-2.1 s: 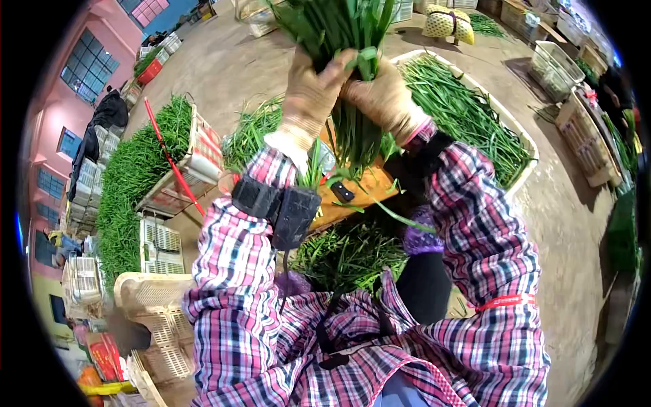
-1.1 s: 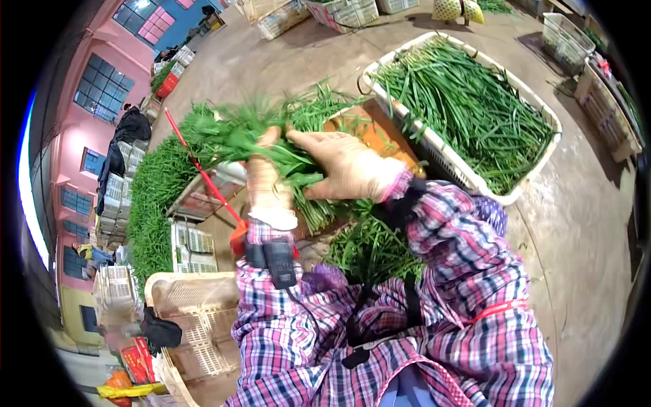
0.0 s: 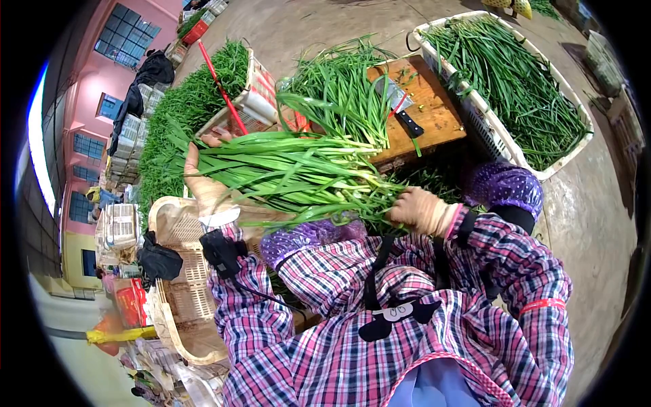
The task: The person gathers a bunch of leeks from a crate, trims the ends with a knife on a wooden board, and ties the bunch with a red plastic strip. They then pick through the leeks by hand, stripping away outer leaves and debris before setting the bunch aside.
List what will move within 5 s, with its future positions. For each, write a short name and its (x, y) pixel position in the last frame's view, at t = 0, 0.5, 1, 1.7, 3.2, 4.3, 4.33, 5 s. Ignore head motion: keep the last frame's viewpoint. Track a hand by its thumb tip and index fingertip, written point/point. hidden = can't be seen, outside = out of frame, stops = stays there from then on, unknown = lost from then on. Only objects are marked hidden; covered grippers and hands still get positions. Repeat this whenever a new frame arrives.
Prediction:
bunch of green leeks: (280, 173) (269, 154) (259, 138) (255, 117) (258, 114) (267, 130) (266, 130) (260, 136)
left hand: (190, 143)/(204, 136) (173, 127)/(186, 119) (165, 104)/(183, 98) (160, 104)/(175, 98) (162, 104)/(165, 93) (164, 113)/(179, 99) (165, 111)/(181, 98) (161, 125)/(172, 110)
right hand: (402, 219)/(396, 213) (367, 208)/(371, 149) (398, 188)/(396, 188) (343, 202)/(317, 156) (377, 197)/(379, 136) (338, 169)/(337, 162) (334, 169)/(333, 164) (412, 209)/(417, 188)

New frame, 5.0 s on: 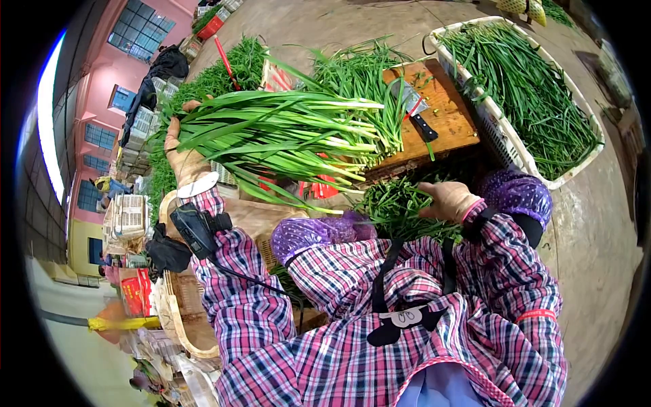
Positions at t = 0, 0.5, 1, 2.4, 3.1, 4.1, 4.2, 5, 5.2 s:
bunch of green leeks: (275, 132) (277, 133) (289, 141) (296, 148) (286, 156) (285, 165) (277, 165) (278, 178) (270, 177)
left hand: (175, 116)/(188, 102) (177, 112)/(192, 95) (196, 104)/(211, 96) (203, 118)/(210, 112) (187, 126)/(188, 125) (195, 129)/(199, 128) (186, 138)/(188, 138) (184, 137)/(185, 148) (176, 140)/(176, 152)
right hand: (423, 213)/(430, 192) (405, 181)/(407, 181) (383, 170)/(385, 152) (390, 148)/(378, 155) (398, 154)/(397, 147) (389, 177)/(387, 181) (409, 190)/(408, 194) (375, 178)/(372, 176) (417, 198)/(416, 189)

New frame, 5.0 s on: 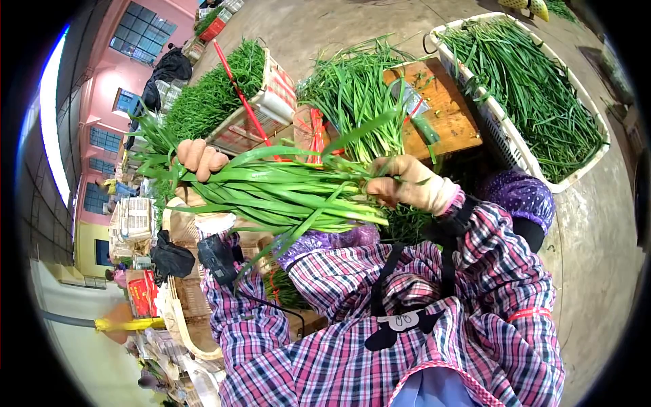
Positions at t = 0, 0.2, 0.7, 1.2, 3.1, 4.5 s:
bunch of green leeks: (273, 191) (265, 190) (267, 198) (269, 204) (279, 140) (272, 132)
left hand: (179, 155)/(181, 165) (171, 158)/(173, 169) (167, 163)/(168, 171) (172, 176)/(177, 181) (206, 143)/(209, 133) (174, 146)/(184, 134)
right hand: (370, 188)/(368, 185) (416, 205)/(415, 195) (409, 184)/(404, 148) (378, 208)/(374, 203) (414, 212)/(413, 211) (409, 214)/(418, 210)

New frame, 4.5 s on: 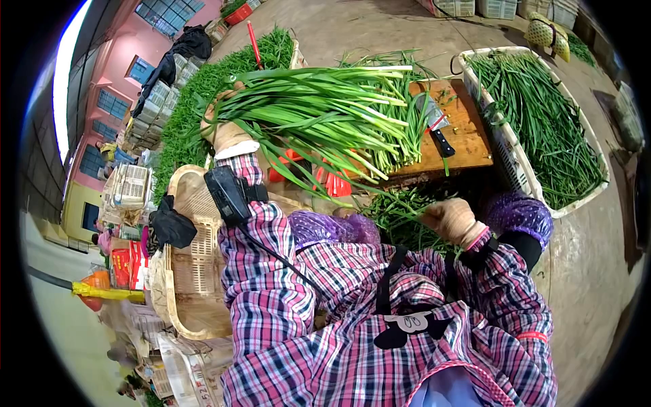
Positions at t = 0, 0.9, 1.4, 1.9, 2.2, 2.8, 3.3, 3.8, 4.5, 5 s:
bunch of green leeks: (307, 114) (317, 128) (313, 132) (327, 130) (333, 130) (321, 130) (307, 136) (309, 141) (314, 148) (311, 149)
left hand: (203, 107)/(218, 95) (217, 97)/(232, 92) (214, 100)/(226, 98) (223, 77)/(239, 80) (237, 72)/(251, 72) (221, 76)/(237, 74) (210, 92)/(219, 94) (211, 102)/(220, 98) (221, 88)/(235, 89) (223, 88)/(235, 88)
right hand: (424, 216)/(431, 215) (414, 143)/(406, 134) (441, 202)/(439, 184) (416, 154)/(396, 157) (425, 150)/(407, 154) (447, 212)/(447, 215) (404, 180)/(404, 164) (383, 182)/(386, 158) (399, 186)/(393, 176) (393, 192)/(391, 178)

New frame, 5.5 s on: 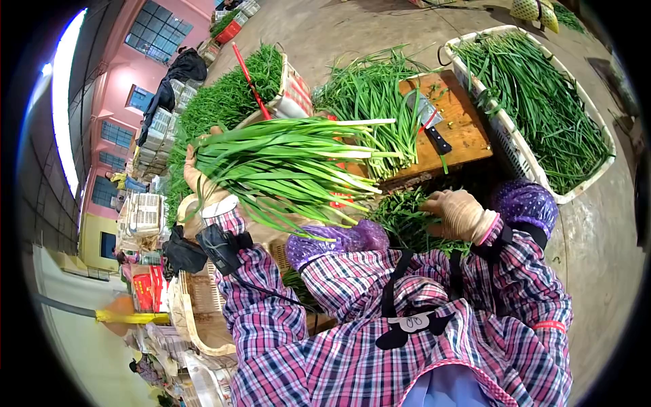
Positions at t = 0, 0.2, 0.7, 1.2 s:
bunch of green leeks: (280, 165) (285, 166) (291, 172) (310, 184)
left hand: (195, 144)/(203, 132) (192, 143)/(199, 138) (197, 142)/(206, 141) (204, 130)/(209, 140)
right hand: (430, 225)/(427, 208) (401, 204)/(396, 182) (380, 190)/(372, 182) (381, 200)/(374, 180)

